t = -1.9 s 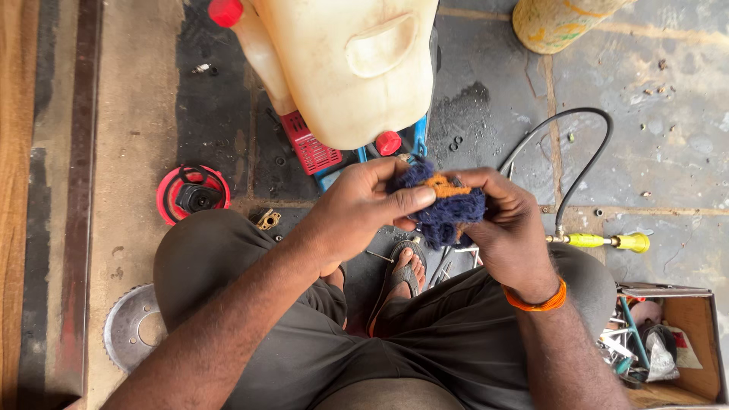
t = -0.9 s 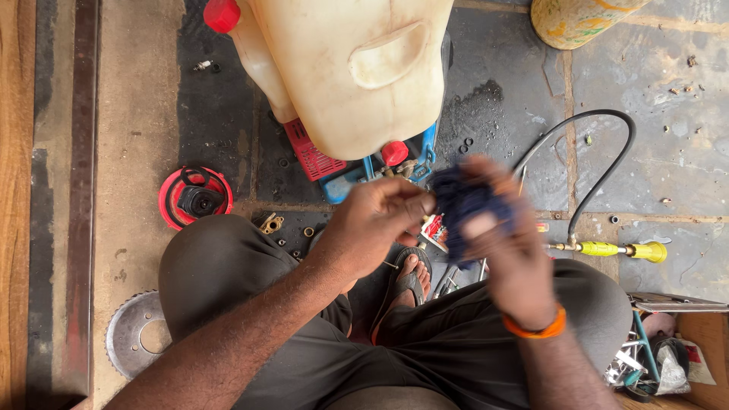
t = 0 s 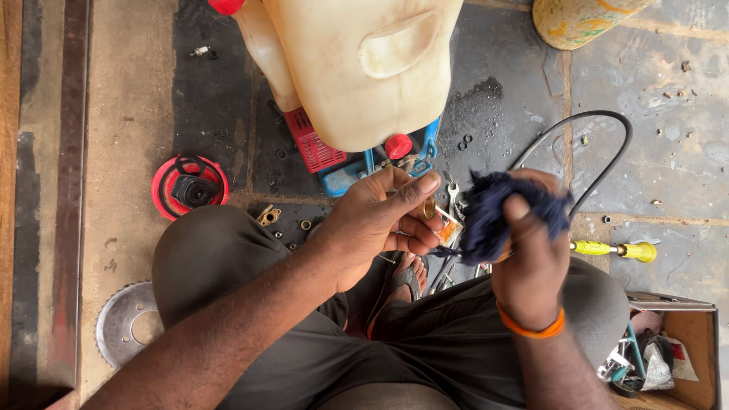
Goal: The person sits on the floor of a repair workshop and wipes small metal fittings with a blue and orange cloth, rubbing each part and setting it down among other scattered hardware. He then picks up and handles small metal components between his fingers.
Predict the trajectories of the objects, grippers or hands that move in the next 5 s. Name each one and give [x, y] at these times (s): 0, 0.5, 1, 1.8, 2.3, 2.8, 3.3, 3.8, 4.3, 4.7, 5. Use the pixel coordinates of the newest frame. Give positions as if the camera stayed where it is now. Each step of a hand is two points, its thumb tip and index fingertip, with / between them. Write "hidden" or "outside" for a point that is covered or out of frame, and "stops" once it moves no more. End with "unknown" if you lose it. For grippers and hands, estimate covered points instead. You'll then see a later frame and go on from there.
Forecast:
blue and orange cloth: [501, 213] [439, 247] [480, 277] [473, 271] [456, 240] [444, 231] [475, 284] [446, 243] [456, 232] [437, 199] [424, 221]
small oval metal flange: [428, 206] [436, 218] [445, 233] [432, 222] [437, 230] [442, 238] [447, 246] hidden hidden hidden hidden
left hand: [425, 180]/[421, 200] [432, 195]/[416, 210] [457, 256]/[439, 226] [432, 246]/[445, 207] [417, 211]/[422, 222] [423, 211]/[424, 225] [444, 268]/[453, 235] [419, 224]/[425, 227] [420, 216]/[425, 231] [409, 202]/[424, 200] [400, 213]/[414, 213]
right hand: [513, 207]/[502, 186] [440, 251]/[442, 217] [481, 253]/[446, 233] [474, 248]/[454, 220] [465, 267]/[426, 224] [442, 235]/[445, 211] [461, 309]/[449, 262] [422, 249]/[424, 215] [441, 219]/[442, 219] [454, 222]/[453, 169] [429, 231]/[419, 199]

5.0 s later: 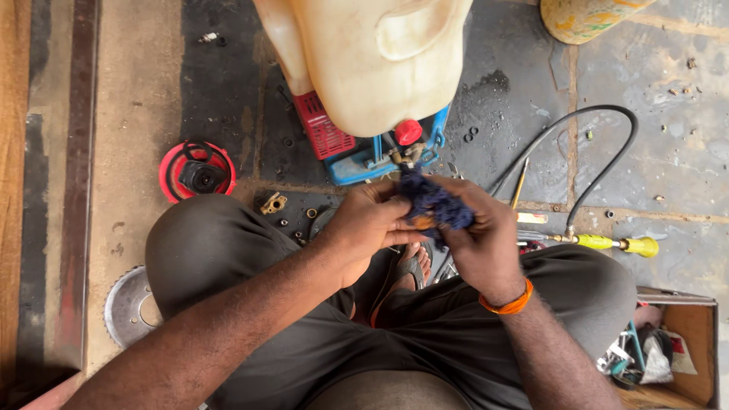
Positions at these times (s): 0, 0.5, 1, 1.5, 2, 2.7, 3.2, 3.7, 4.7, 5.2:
blue and orange cloth: [433, 205] [480, 185] [453, 213] [463, 213] [465, 233] hidden hidden hidden [644, 194] [624, 183]
small oval metal flange: hidden [416, 195] [423, 209] [432, 225] [325, 215] [243, 206] [252, 227] stops
small brass ring: [311, 213] [311, 213] [311, 213] [311, 213] [311, 213] [311, 213] [311, 213] [292, 202] [237, 171] [151, 123]
left hand: [409, 198]/[422, 198] [428, 203]/[425, 188] [424, 232]/[418, 215] [416, 235]/[427, 208] [421, 252]/[418, 237] [241, 203]/[242, 203] [298, 228]/[285, 225] [323, 209]/[316, 198] [223, 168]/[253, 166] [148, 117]/[159, 111]
right hand: [437, 215]/[429, 183] [536, 172]/[484, 158] [439, 217]/[437, 196] [467, 204]/[449, 200] [444, 240]/[442, 212] [627, 164]/[603, 172] unknown

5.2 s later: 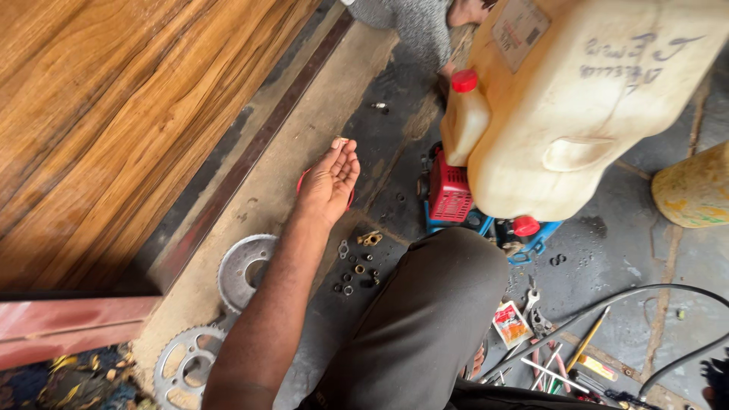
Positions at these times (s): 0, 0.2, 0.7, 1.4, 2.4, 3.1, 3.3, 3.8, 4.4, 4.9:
blue and orange cloth: [718, 376] [728, 384] [678, 360] [544, 295] [559, 358] [615, 303] [538, 275] [538, 303] [591, 315] [602, 289]
small brass ring: [342, 140] [358, 135] hidden hidden [528, 326] [529, 264] [530, 266] [534, 273] [538, 281] [547, 271]
left hand: [340, 136]/[346, 136] [353, 138]/[358, 135] [475, 139]/[490, 146] [517, 278]/[525, 289] [528, 316]/[522, 336] [516, 255]/[514, 280] [506, 260]/[510, 273] [519, 283]/[520, 294] [524, 275]/[529, 298] [535, 278]/[532, 267]
right hand: outside/[706, 327] outside/[708, 327] [720, 347]/[680, 321] [516, 306]/[537, 261] [545, 364]/[544, 329] [696, 331]/[624, 269] [554, 293]/[550, 252] [531, 322]/[532, 279] [634, 301]/[591, 280] [651, 298]/[599, 270]

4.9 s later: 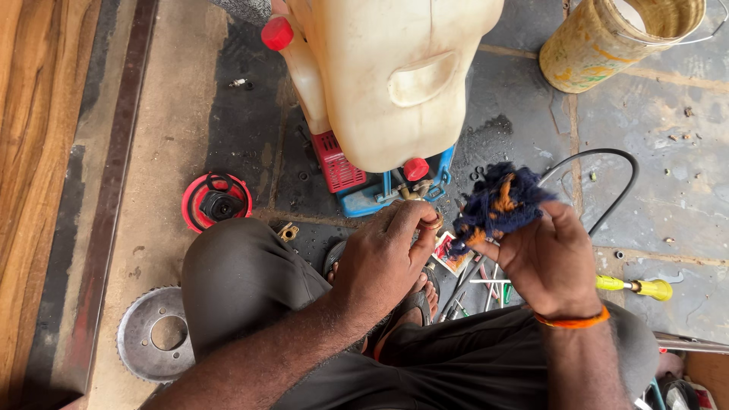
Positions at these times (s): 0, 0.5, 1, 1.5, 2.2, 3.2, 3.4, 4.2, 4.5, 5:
blue and orange cloth: [501, 205] [435, 231] [459, 253] [507, 223] [461, 238] [462, 229] [515, 212] [455, 243] [435, 268] [450, 282]
small brass ring: [435, 221] hidden hidden hidden [443, 254] [447, 238] [448, 235] hidden hidden [438, 228]
left hand: [433, 226]/[424, 218] [413, 247]/[411, 217] [428, 259]/[426, 244] [439, 223]/[437, 224] [434, 240]/[445, 253] [435, 242]/[446, 247] [433, 229]/[442, 238] [432, 218]/[426, 236] [434, 224]/[426, 229] [444, 243]/[442, 201]
right hand: [542, 198]/[495, 186] [432, 251]/[434, 215] [447, 258]/[448, 249] [555, 188]/[495, 186] [453, 243]/[450, 231] [459, 229]/[461, 214] [542, 189]/[510, 183] [451, 262]/[434, 231] [432, 275]/[427, 233] [459, 281]/[442, 234]

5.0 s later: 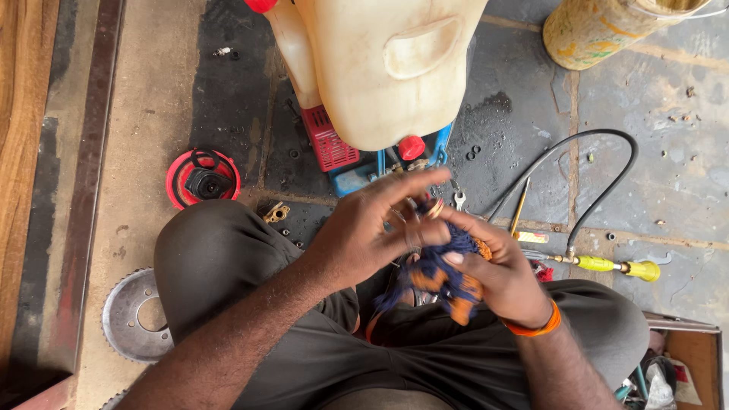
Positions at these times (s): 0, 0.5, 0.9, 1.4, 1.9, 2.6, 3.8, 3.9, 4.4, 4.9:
blue and orange cloth: [444, 264] [434, 244] [474, 286] [430, 255] [429, 274] [448, 274] [427, 257] [428, 259] [439, 294] [502, 273]
small brass ring: [434, 210] [430, 207] [427, 209] [424, 211] [425, 216] [438, 215] [426, 215] [426, 214] [424, 209] [397, 199]
left hand: [440, 225]/[439, 180] [431, 219]/[428, 202] [433, 244]/[445, 216] [425, 228]/[427, 155] [425, 231]/[428, 185] [426, 219]/[437, 164] [420, 221]/[427, 172] [422, 223]/[432, 175] [422, 224]/[436, 169] [382, 175]/[411, 158]
right hand: [453, 263]/[437, 215] [430, 264]/[429, 216] [485, 257]/[443, 246] [434, 271]/[429, 218] [433, 278]/[427, 224] [451, 270]/[444, 217] [430, 274]/[426, 219] [429, 274]/[426, 222] [455, 265]/[426, 220] [531, 241]/[492, 241]

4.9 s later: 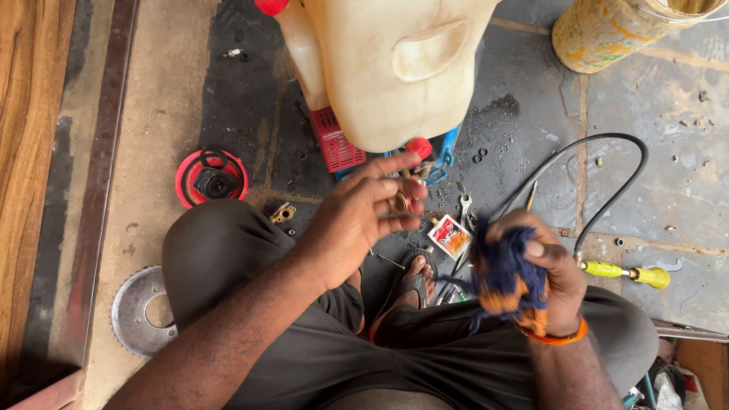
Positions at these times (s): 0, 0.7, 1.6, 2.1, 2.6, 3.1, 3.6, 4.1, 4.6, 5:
blue and orange cloth: [508, 277] [507, 201] [433, 246] [442, 250] [468, 286] [464, 279] [427, 233] [458, 226] [508, 200] [439, 224]
small brass ring: [403, 202] [412, 230] hidden hidden hidden hidden hidden hidden [427, 200] hidden
left hand: [388, 177]/[418, 160] [416, 186]/[442, 204] [438, 228]/[443, 186] [436, 243]/[429, 244] [449, 255]/[439, 277] [413, 193]/[428, 208] [423, 194]/[436, 238] [445, 224]/[435, 263] [412, 188]/[440, 212] [448, 221]/[443, 249]
right hand: [537, 246]/[498, 245] [508, 175]/[495, 179] [424, 255]/[434, 223] [430, 256]/[449, 237] [464, 277]/[470, 271] [465, 269]/[452, 246] [422, 251]/[442, 195] [461, 223]/[452, 209] [553, 212]/[509, 175] [439, 244]/[442, 206]

